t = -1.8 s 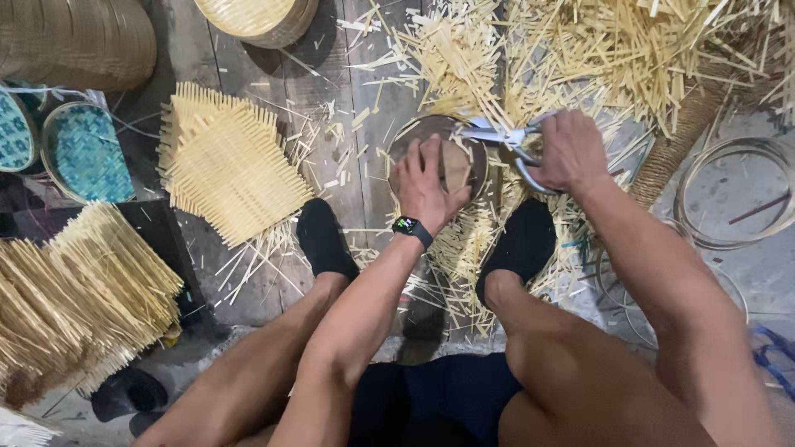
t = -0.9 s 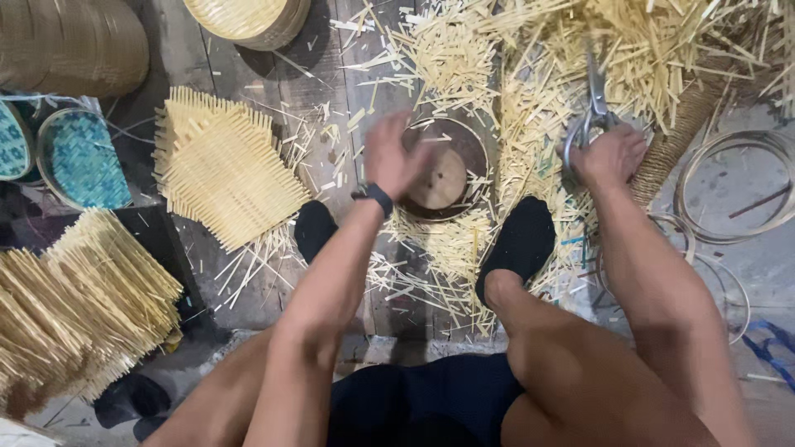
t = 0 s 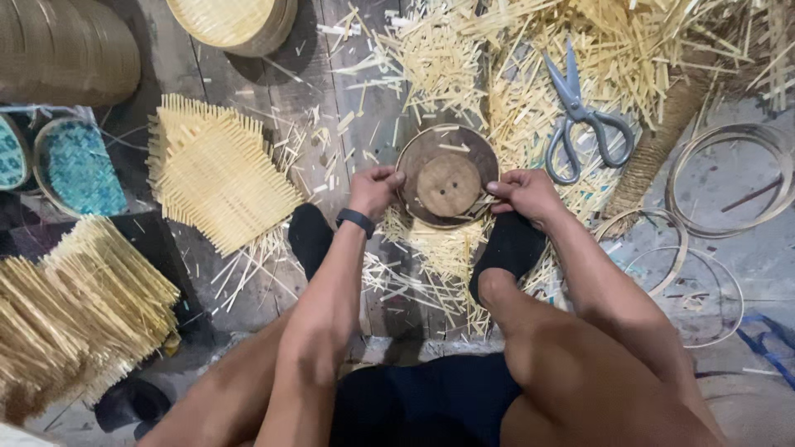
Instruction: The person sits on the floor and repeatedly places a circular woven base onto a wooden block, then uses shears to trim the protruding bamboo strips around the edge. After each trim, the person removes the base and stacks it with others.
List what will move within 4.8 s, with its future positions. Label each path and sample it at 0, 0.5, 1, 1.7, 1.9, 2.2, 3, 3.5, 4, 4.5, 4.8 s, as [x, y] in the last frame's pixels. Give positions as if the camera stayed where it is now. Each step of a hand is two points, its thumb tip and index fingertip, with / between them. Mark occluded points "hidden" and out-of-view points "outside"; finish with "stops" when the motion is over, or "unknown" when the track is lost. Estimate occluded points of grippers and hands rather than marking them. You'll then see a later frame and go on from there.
round wooden mold block: [447, 178] [447, 164] [462, 168] [567, 149] [561, 150] [552, 145] [480, 136] [396, 157] [396, 157] hidden hidden
round woven bamboo tray: [447, 176] [447, 164] [449, 156] [402, 152] [416, 108] outside [205, 3] stops
woven bamboo mat: [227, 181] [227, 181] [227, 181] [227, 181] [227, 181] [227, 181] [227, 181] [225, 173] [256, 131] [402, 147] [406, 149]
left hand: [400, 175]/[400, 175] [415, 193]/[422, 196] [428, 193]/[425, 168] [455, 189]/[441, 160] [414, 173]/[423, 152] [258, 55]/[266, 29] [378, 119]/[375, 100] [277, 204]/[250, 167] [286, 175]/[280, 157] [368, 161]/[345, 147] [366, 171]/[356, 168]
right hand: [490, 186]/[491, 191] [489, 188]/[488, 186] [464, 191]/[491, 150] [540, 165]/[587, 117] [538, 167]/[585, 118] [538, 167]/[580, 117] [532, 129]/[526, 111] [471, 169]/[470, 171] [482, 151]/[465, 159] [457, 162]/[467, 157] [456, 165]/[466, 158]

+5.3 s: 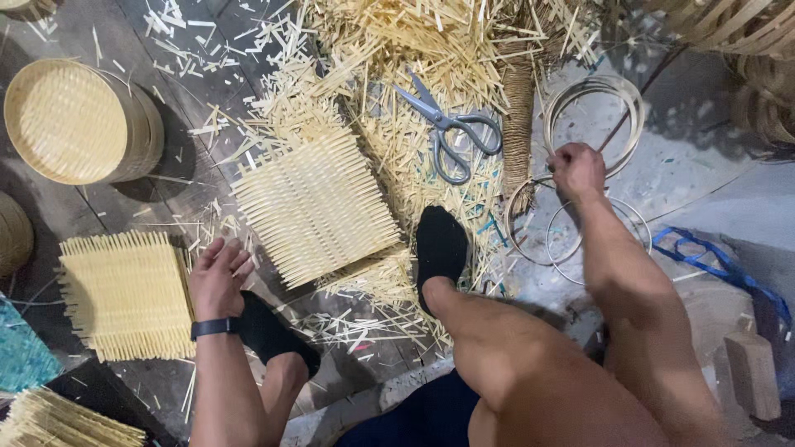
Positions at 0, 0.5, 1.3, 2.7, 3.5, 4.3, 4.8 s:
thin bamboo hoop: [594, 127] [552, 180] [400, 321] [309, 240] [317, 200] [327, 200] [333, 202]
thin bamboo hoop: hidden [509, 177] [460, 165] stops
left hand: [231, 248]/[221, 240] [340, 203]/[335, 183] [261, 227]/[337, 261] [204, 199]/[218, 220] [262, 210]/[257, 205] [279, 218]/[273, 216] [289, 217]/[285, 217]
right hand: [550, 155]/[558, 153] [606, 111]/[593, 113] [317, 293]/[317, 287] [357, 171]/[343, 215] [360, 176]/[364, 165] [370, 177]/[374, 168] [373, 179]/[379, 173]

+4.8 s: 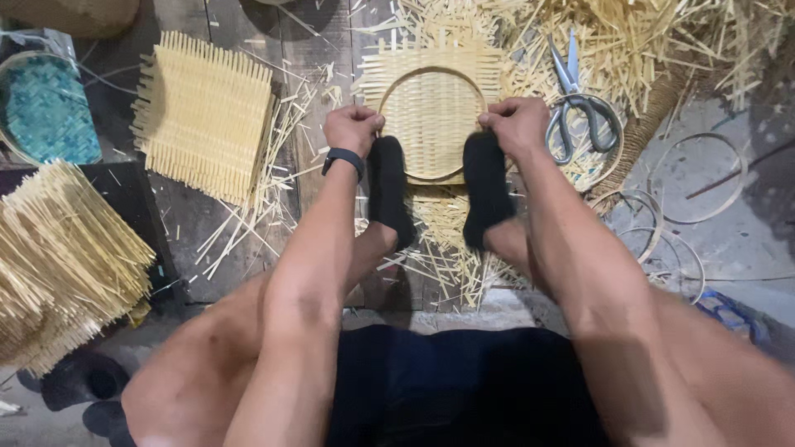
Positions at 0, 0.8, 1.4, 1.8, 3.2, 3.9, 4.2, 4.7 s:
large metal shears: [571, 96] [571, 96] [571, 96] [571, 96] [570, 111] [525, 132] [529, 118] [510, 109]
round wooden mold block: hidden hidden hidden hidden [445, 105] [445, 115] [452, 118] [459, 136]
woven bamboo mat: [431, 117] [445, 103] [435, 115] [437, 119] [469, 95] [457, 112] [465, 112] [474, 122]
left hand: [380, 119]/[376, 117] [428, 77]/[425, 72] [426, 72]/[415, 84] [429, 71]/[422, 77] [463, 147]/[443, 81] [465, 152]/[436, 93] [464, 160]/[451, 96] [444, 176]/[476, 111]
right hand: [483, 118]/[491, 116] [409, 190]/[409, 143] [450, 77]/[449, 79] [502, 47]/[500, 47] [555, 149]/[562, 145] [515, 150]/[543, 138] [523, 136]/[552, 129] [528, 127]/[546, 109]

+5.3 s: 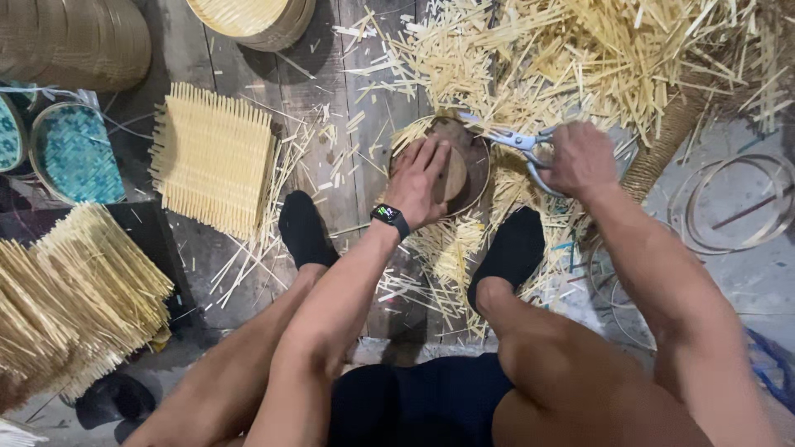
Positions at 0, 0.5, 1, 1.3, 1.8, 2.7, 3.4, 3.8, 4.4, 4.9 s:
large metal shears: [523, 143] [503, 136] [503, 142] [499, 138] [509, 146] [580, 115] stops
round wooden mold block: [445, 168] [441, 166] [437, 172] [446, 170] [436, 172] [448, 184] [452, 180] [450, 171] [471, 163] [566, 157]
woven bamboo mat: [442, 168] [441, 166] [436, 172] [443, 170] [435, 172] [448, 182] [452, 178] [450, 171] [461, 152] [416, 156]
left hand: [441, 206]/[445, 143] [454, 198]/[426, 141] [418, 209]/[446, 151] [457, 199]/[432, 139] [449, 208]/[438, 144] [432, 140]/[428, 135] [408, 182]/[402, 182] [418, 197]/[423, 196] [438, 186]/[431, 160] [386, 142]/[371, 134]
right hand: [528, 158]/[559, 145] [515, 161]/[549, 133] [520, 159]/[551, 153] [517, 157]/[539, 130] [528, 155]/[548, 146] [506, 171]/[518, 155] [495, 186]/[497, 187] [489, 197]/[490, 203] [457, 194]/[496, 150] [555, 167]/[605, 123]

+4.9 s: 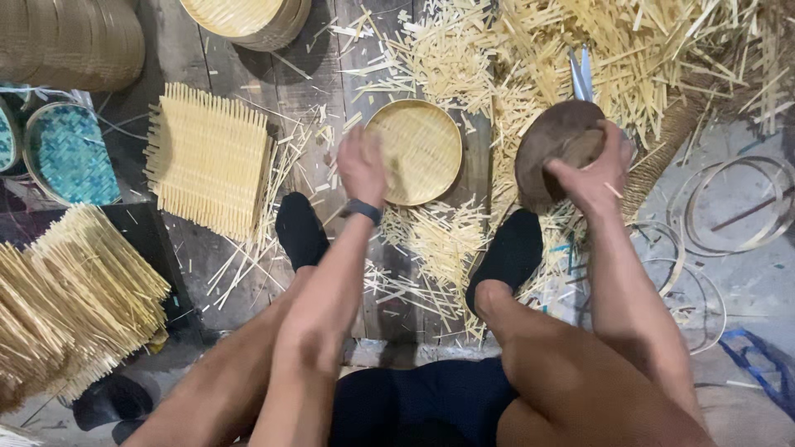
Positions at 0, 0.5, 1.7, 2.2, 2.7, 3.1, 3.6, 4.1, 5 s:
round wooden mold block: [562, 154] [563, 158] [441, 147] [427, 154] [427, 154] hidden hidden hidden hidden
woven bamboo mat: [411, 153] [361, 39] outside stops
woven bamboo mat: [209, 160] [209, 160] [209, 160] [188, 142] [390, 141] [420, 155] [420, 164] stops
thin bamboo hoop: hidden hidden hidden hidden hidden [734, 206] [734, 206] [644, 128] [447, 175]
left hand: [381, 138]/[365, 129] [340, 120]/[362, 92] [394, 137]/[400, 141] [241, 172]/[229, 165] [379, 192]/[386, 187] [373, 169]/[353, 160] [357, 166]/[342, 152] [383, 147]/[375, 130] [328, 155]/[337, 186]
right hand: [552, 164]/[602, 120] [538, 169]/[583, 126] [486, 134]/[465, 140] [489, 176]/[480, 183] [503, 142]/[469, 155] [467, 168]/[469, 156] [645, 177]/[670, 170] [727, 216]/[717, 212] [494, 148]/[499, 192]

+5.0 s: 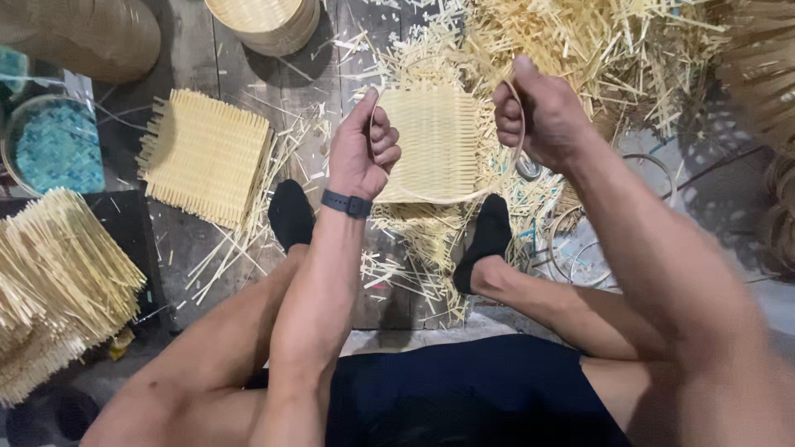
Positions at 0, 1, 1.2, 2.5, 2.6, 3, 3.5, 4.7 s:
thin bamboo hoop: [445, 143] [412, 157] [413, 156] [414, 171] [414, 164] [426, 169] [421, 163] [409, 159]
left hand: [369, 93]/[375, 120] [367, 149]/[363, 141] [368, 147]/[364, 142] [367, 151]/[365, 142] [379, 124]/[376, 116] [411, 107]/[411, 105] [411, 99]/[411, 100] [394, 94]/[381, 85]
right hand: [515, 60]/[514, 103] [457, 138]/[461, 133] [456, 135]/[461, 132] [452, 149]/[462, 134] [424, 173]/[439, 121] [404, 203]/[399, 160] [415, 144]/[411, 124] [398, 92]/[402, 99]

